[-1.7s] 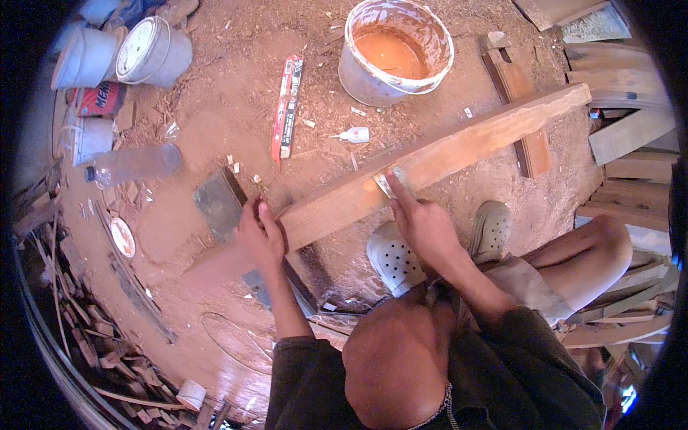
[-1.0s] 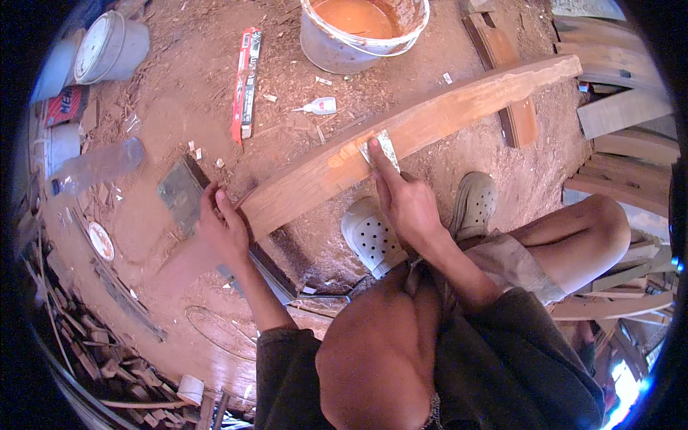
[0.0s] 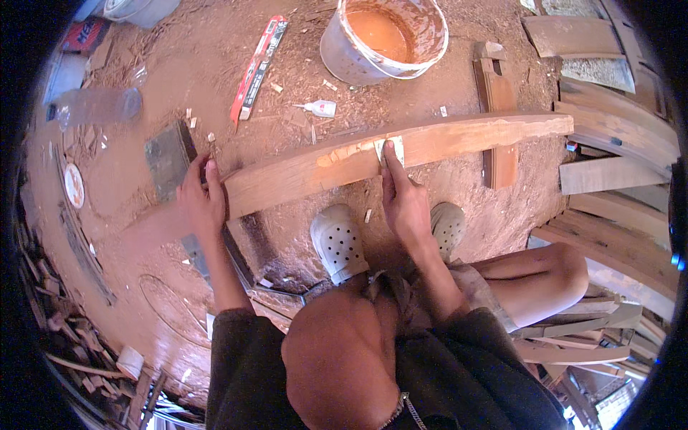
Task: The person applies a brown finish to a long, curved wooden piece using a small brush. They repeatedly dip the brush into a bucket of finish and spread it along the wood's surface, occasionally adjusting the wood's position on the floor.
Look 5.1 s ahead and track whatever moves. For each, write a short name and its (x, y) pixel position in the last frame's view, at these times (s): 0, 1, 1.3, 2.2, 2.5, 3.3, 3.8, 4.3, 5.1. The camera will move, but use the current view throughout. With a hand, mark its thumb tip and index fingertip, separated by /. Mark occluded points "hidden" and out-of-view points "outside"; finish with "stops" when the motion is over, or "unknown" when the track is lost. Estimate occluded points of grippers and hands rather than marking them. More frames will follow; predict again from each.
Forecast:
metal putty knife with wooden handle: (393, 163) (433, 144) (441, 184) (334, 213) (329, 208) (314, 213) (285, 204) (336, 179) (305, 209)
long curved wooden piece: (350, 158) (339, 163) (337, 163) (325, 166) (322, 166) (323, 168) (320, 168) (320, 166) (308, 172)
right hand: (384, 177)/(387, 149) (440, 148)/(428, 133) (432, 178)/(428, 149) (331, 230)/(329, 193) (325, 225)/(319, 189) (313, 234)/(301, 199) (300, 226)/(279, 206) (358, 197)/(338, 181) (301, 233)/(293, 195)

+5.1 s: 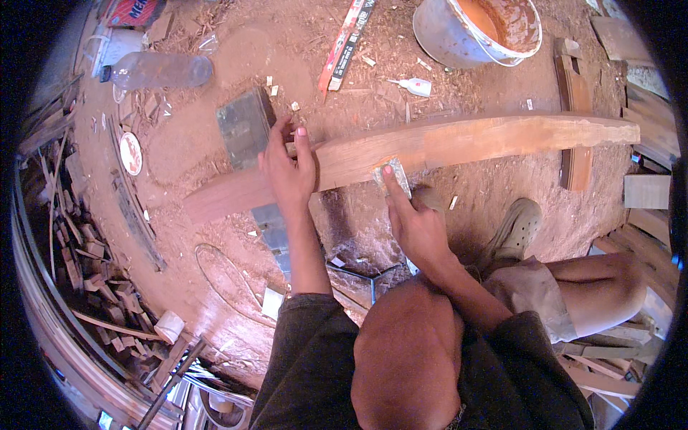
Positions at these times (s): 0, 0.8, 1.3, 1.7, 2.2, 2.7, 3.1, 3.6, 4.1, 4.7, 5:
metal putty knife with wooden handle: (399, 188) (379, 194) (373, 214) (351, 180) (465, 156) (488, 186) (464, 167) (503, 213) (506, 203) (528, 153) (495, 159)
long curved wooden piece: (406, 149) (407, 148) (400, 152) (407, 149) (423, 141) (447, 141) (452, 141) (453, 142) (453, 142) (444, 144) (441, 147)
left hand: (301, 131)/(286, 119) (300, 127)/(287, 118) (291, 130)/(286, 122) (297, 129)/(291, 120) (293, 131)/(289, 121) (289, 134)/(284, 124) (289, 132)/(283, 127) (287, 133)/(282, 128) (293, 133)/(283, 127) stops
right hand: (390, 212)/(388, 172) (372, 213)/(362, 178) (380, 235)/(355, 205) (367, 206)/(365, 195) (478, 188)/(470, 165) (493, 172)/(483, 183) (463, 161)/(456, 182) (505, 199)/(490, 223) (508, 191)/(496, 208) (525, 147)/(529, 144) (493, 158)/(501, 152)

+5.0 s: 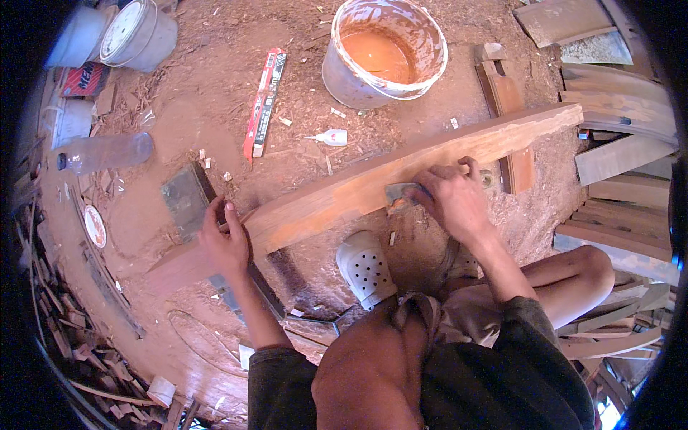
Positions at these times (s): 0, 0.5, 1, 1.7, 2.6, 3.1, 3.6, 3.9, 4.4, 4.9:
metal putty knife with wooden handle: (417, 191) (496, 49) (451, 85) (399, 45) (376, 67) (428, 39) (411, 53) (367, 54) (438, 53) (442, 60)
right hand: (414, 192)/(423, 183) (484, 55)/(488, 39) (463, 98)/(456, 89) (407, 45)/(410, 39) (382, 74)/(376, 67) (440, 32)/(446, 36) (425, 51)/(425, 49) (370, 58)/(369, 49) (449, 49)/(446, 40) (457, 63)/(454, 74)

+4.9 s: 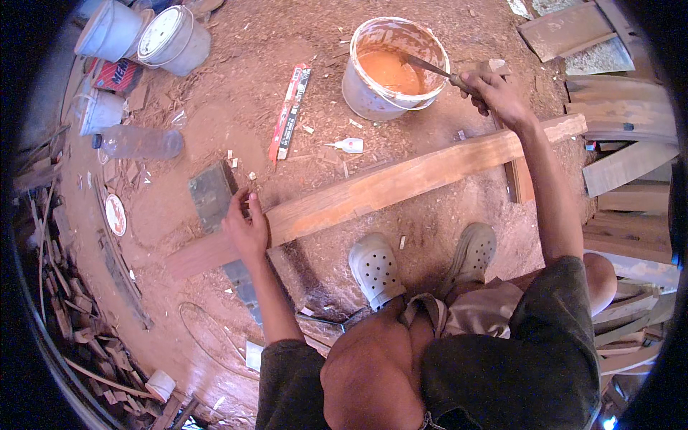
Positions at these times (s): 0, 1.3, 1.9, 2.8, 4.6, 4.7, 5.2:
metal putty knife with wooden handle: (448, 75) (409, 102) (458, 89) (381, 249) (364, 209) (364, 214) (325, 214)
long curved wooden piece: (374, 190) (430, 166) (375, 185) (324, 209) (342, 202) (341, 204) (336, 204)
left hand: (252, 194)/(245, 190) (226, 203)/(219, 204) (245, 191)/(240, 196) (243, 206)/(240, 195) (199, 221)/(191, 215) stops
right hand: (461, 77)/(460, 88) (410, 123)/(412, 113) (464, 88)/(451, 79) (373, 237)/(377, 212) (361, 227)/(361, 197) (362, 230)/(362, 202) (341, 228)/(335, 220)

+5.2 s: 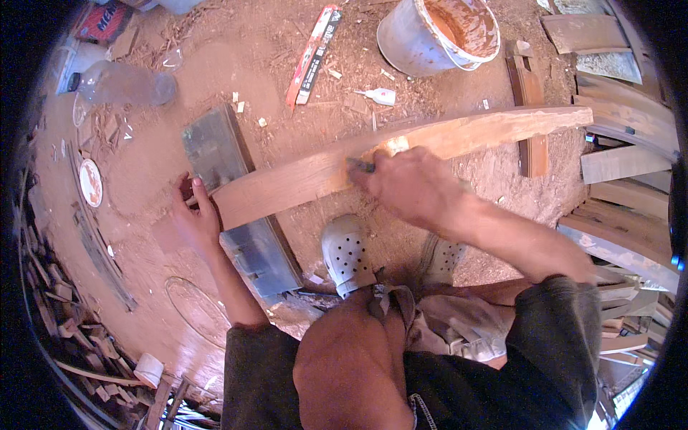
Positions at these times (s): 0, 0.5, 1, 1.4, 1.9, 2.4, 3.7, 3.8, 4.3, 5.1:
metal putty knife with wooden handle: (364, 167) (441, 145) (379, 172) (373, 172) (346, 190) (327, 205) (433, 144) (444, 141) (335, 203) (407, 164)
long curved wooden piece: (365, 158) (359, 162) (364, 159) (364, 160) (361, 160) (360, 162) (354, 161) (347, 163) (349, 164) (336, 167)
right hand: (384, 183)/(374, 175) (446, 156)/(442, 133) (375, 188)/(382, 154) (368, 193)/(372, 163) (345, 206)/(348, 172) (320, 222)/(323, 185) (440, 149)/(436, 139) (446, 149)/(433, 128) (330, 223)/(335, 185) (414, 176)/(404, 159)

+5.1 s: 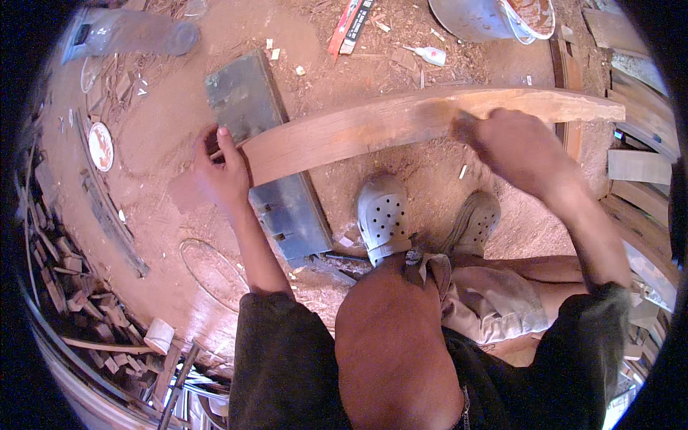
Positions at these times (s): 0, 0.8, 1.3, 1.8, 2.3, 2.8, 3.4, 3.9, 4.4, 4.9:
metal putty knife with wooden handle: (470, 127) (476, 162) (464, 144) (533, 125) (436, 180) (400, 193) (451, 138) (363, 159) (340, 168) (321, 180)
long curved wooden piece: (389, 120) (409, 117) (412, 118) (412, 116) (393, 121) (390, 121) (379, 123) (372, 124) stops
right hand: (476, 140)/(467, 121) (463, 164)/(473, 136) (468, 174)/(463, 137) (536, 138)/(529, 119) (431, 187)/(438, 153) (393, 207)/(391, 173) (459, 164)/(453, 144) (361, 177)/(361, 137) (340, 183)/(338, 147) (318, 193)/(313, 156)

